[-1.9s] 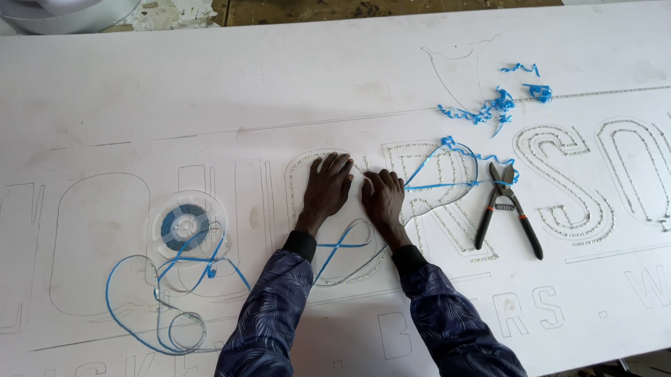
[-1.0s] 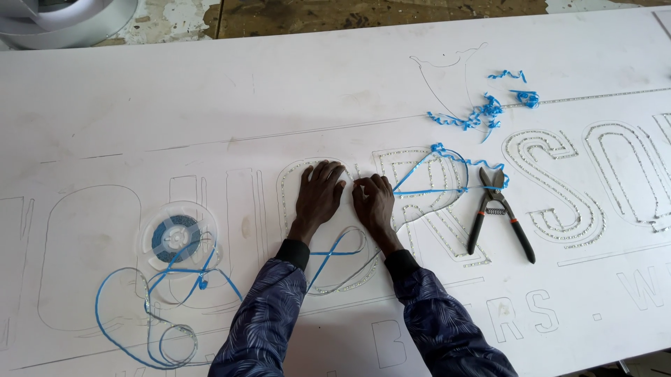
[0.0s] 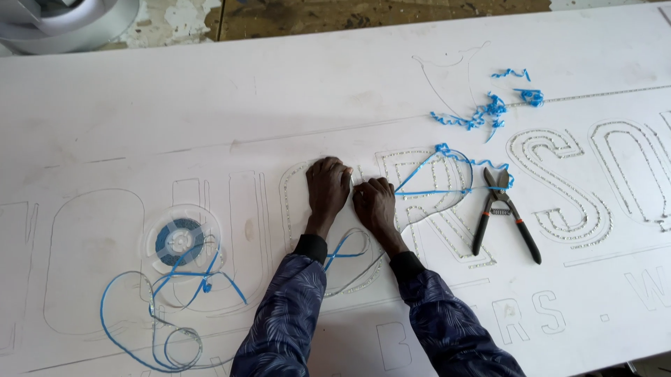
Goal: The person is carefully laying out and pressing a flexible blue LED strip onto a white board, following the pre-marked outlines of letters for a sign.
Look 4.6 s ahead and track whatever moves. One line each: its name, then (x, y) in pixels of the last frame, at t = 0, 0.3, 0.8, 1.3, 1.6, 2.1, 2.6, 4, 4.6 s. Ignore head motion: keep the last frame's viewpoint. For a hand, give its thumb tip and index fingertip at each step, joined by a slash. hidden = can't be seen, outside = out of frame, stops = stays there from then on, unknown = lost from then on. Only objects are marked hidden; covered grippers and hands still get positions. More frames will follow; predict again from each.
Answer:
blue-backed LED strip: (335, 256) (337, 255) (337, 256) (337, 250) (336, 247) (338, 252) (340, 256) (340, 251) (354, 274)
long curly blue backing ribbon: (477, 162) (477, 162) (477, 162) (477, 162) (469, 164) (462, 171) (463, 172) (454, 177) (440, 190)
left hand: (351, 169)/(347, 172) (350, 171)/(347, 171) (350, 173)/(348, 173) (355, 175)/(351, 165) (359, 178)/(353, 161) (361, 173)/(355, 164) (365, 178)/(356, 164) (372, 201)/(367, 180) (366, 218)/(369, 201)
right hand: (359, 192)/(356, 192) (358, 194)/(356, 193) (356, 200)/(357, 196) (361, 198)/(361, 200) (364, 205)/(361, 199) (374, 215)/(367, 209) (375, 223)/(368, 216) (368, 235)/(366, 217) (374, 255)/(376, 237)

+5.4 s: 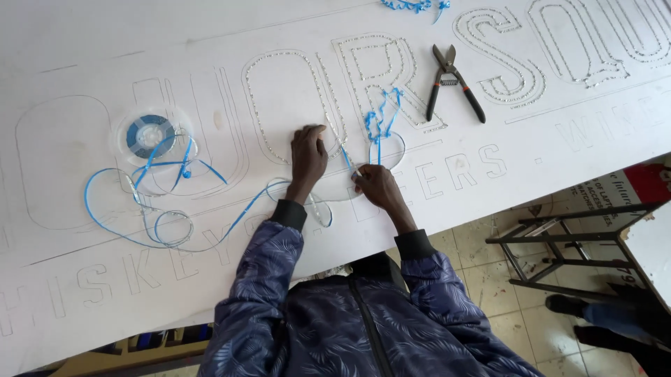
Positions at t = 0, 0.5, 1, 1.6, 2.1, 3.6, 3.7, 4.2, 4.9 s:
blue-backed LED strip: (268, 186) (277, 191) (273, 195) (267, 193) (263, 193) (261, 190) (261, 189) (249, 186) (236, 185)
long curly blue backing ribbon: (380, 117) (396, 145) (384, 152) stops
left hand: (318, 138)/(325, 125) (342, 151)/(335, 144) (343, 165)/(343, 163) (338, 166)/(340, 166) (336, 166)/(338, 166) (310, 167)/(311, 170) (307, 166)/(309, 169) (296, 164)/(297, 166) (278, 158)/(277, 161)
right hand: (355, 178)/(354, 182) (365, 216)/(368, 219) (373, 189)/(367, 174) (340, 123)/(322, 110) (342, 131)/(322, 120) (323, 151)/(327, 130) (321, 154)/(325, 133) (317, 161)/(320, 139) (306, 176)/(312, 148)

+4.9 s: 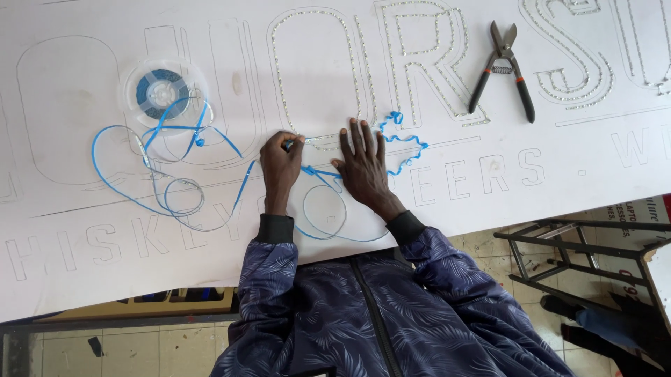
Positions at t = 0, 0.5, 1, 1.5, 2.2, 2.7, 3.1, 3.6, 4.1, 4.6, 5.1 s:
blue-backed LED strip: (255, 162) (249, 162) (243, 160) (232, 163) (234, 170) (238, 171) (238, 171) (238, 172) stops
left hand: (302, 138)/(301, 141) (295, 137)/(295, 140) (287, 131)/(287, 134) (266, 120)/(267, 120) (173, 99)/(133, 81) (295, 143)/(296, 149) (292, 139)/(285, 127) (293, 118)/(292, 109) (291, 117)/(286, 107) (291, 124)/(283, 113) (291, 123)/(285, 113)
right hand: (329, 161)/(340, 130) (320, 165)/(329, 133) (320, 165)/(321, 137) (321, 165)/(313, 143) (328, 165)/(315, 145) (319, 164)/(315, 135) (314, 143)/(314, 140) (316, 143)/(319, 140) (322, 145)/(313, 145) (320, 144)/(318, 141) (323, 144)/(320, 143)

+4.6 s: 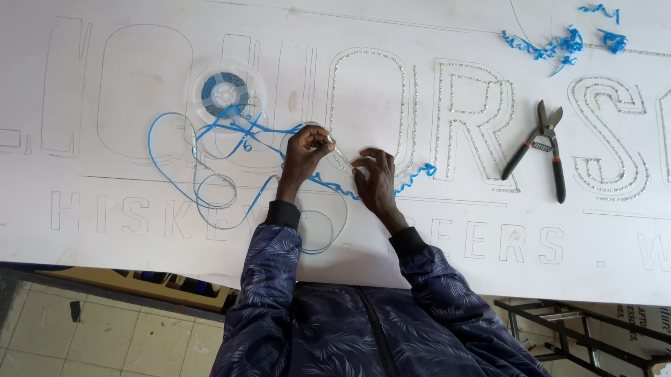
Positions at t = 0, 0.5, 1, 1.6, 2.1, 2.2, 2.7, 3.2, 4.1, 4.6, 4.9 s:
blue-backed LED strip: (272, 177) (271, 180) (271, 179) (271, 179) (274, 177) (273, 178) (272, 179) (269, 181) (264, 131) stops
left hand: (335, 145)/(331, 133) (335, 144)/(332, 133) (332, 142)/(331, 131) (333, 141)/(331, 131) (341, 137)/(340, 124) (341, 137)/(341, 124) (340, 133)/(338, 104) (338, 117)/(340, 86) (346, 117)/(347, 89) (346, 117)/(349, 96) (346, 118)/(348, 98)
right hand: (355, 169)/(354, 165) (357, 170)/(355, 168) (363, 179)/(350, 167) (362, 182)/(346, 167) (362, 182)/(348, 167) (362, 183)/(348, 167) (362, 182)/(345, 163) (361, 182)/(345, 162) (358, 176)/(342, 155) stops

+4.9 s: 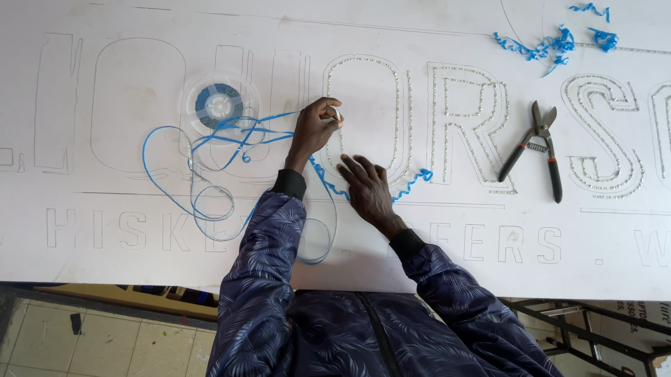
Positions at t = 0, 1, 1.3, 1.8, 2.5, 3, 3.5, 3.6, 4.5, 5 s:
blue-backed LED strip: (262, 142) (261, 142) (262, 139) (261, 143) (259, 134) (273, 130) (265, 140) (268, 140) (281, 129) (279, 134)
long curly blue backing ribbon: (344, 194) (344, 194) (344, 194) (344, 194) (344, 194) (344, 194) (344, 194) (363, 170) (368, 140) (359, 140)
left hand: (342, 124)/(344, 105) (342, 125)/(347, 106) (343, 125)/(348, 106) (337, 127)/(344, 108) (316, 100)/(317, 100) (337, 73)/(325, 82) (324, 50)/(324, 49) (325, 70)/(323, 69) (347, 107)/(347, 112) (340, 126)/(334, 120)
right hand: (355, 181)/(338, 163) (352, 178)/(336, 166) (341, 171)/(332, 149) (331, 189)/(333, 165) (333, 186)/(333, 164) (342, 126)/(344, 112) (351, 92)/(352, 93) (374, 73)/(373, 73) outside (454, 112)/(462, 93)

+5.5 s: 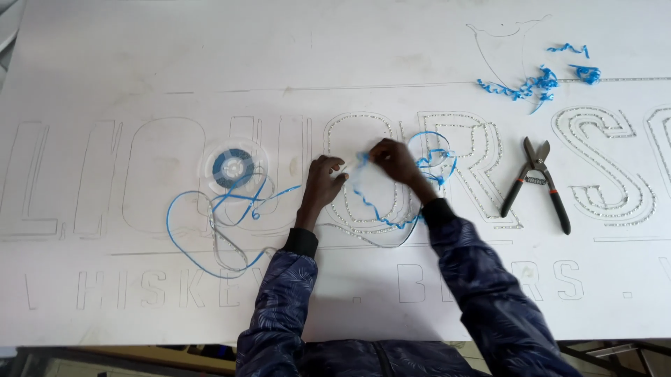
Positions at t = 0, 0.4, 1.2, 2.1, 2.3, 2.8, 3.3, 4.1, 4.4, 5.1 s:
blue-backed LED strip: (288, 190) (292, 188) (282, 192) (284, 191) (284, 191) (284, 190) (280, 191) stops
long curly blue backing ribbon: (365, 194) (390, 156) stops
left hand: (346, 176)/(344, 165) (349, 165)/(349, 163) (342, 145)/(344, 145) (344, 145)/(340, 144) (344, 144)/(340, 144) (343, 145)/(340, 144) (345, 145)/(342, 142) (338, 142)/(334, 129) (329, 140)/(333, 129) (334, 137)/(337, 136)
right hand: (373, 158)/(368, 154) (478, 156)/(471, 163) (348, 207)/(341, 197) (347, 208)/(343, 193) (346, 206)/(343, 192) (352, 194)/(338, 175) (335, 182)/(339, 163) (333, 163)/(337, 146) (331, 155)/(336, 137) (352, 139)/(347, 117)

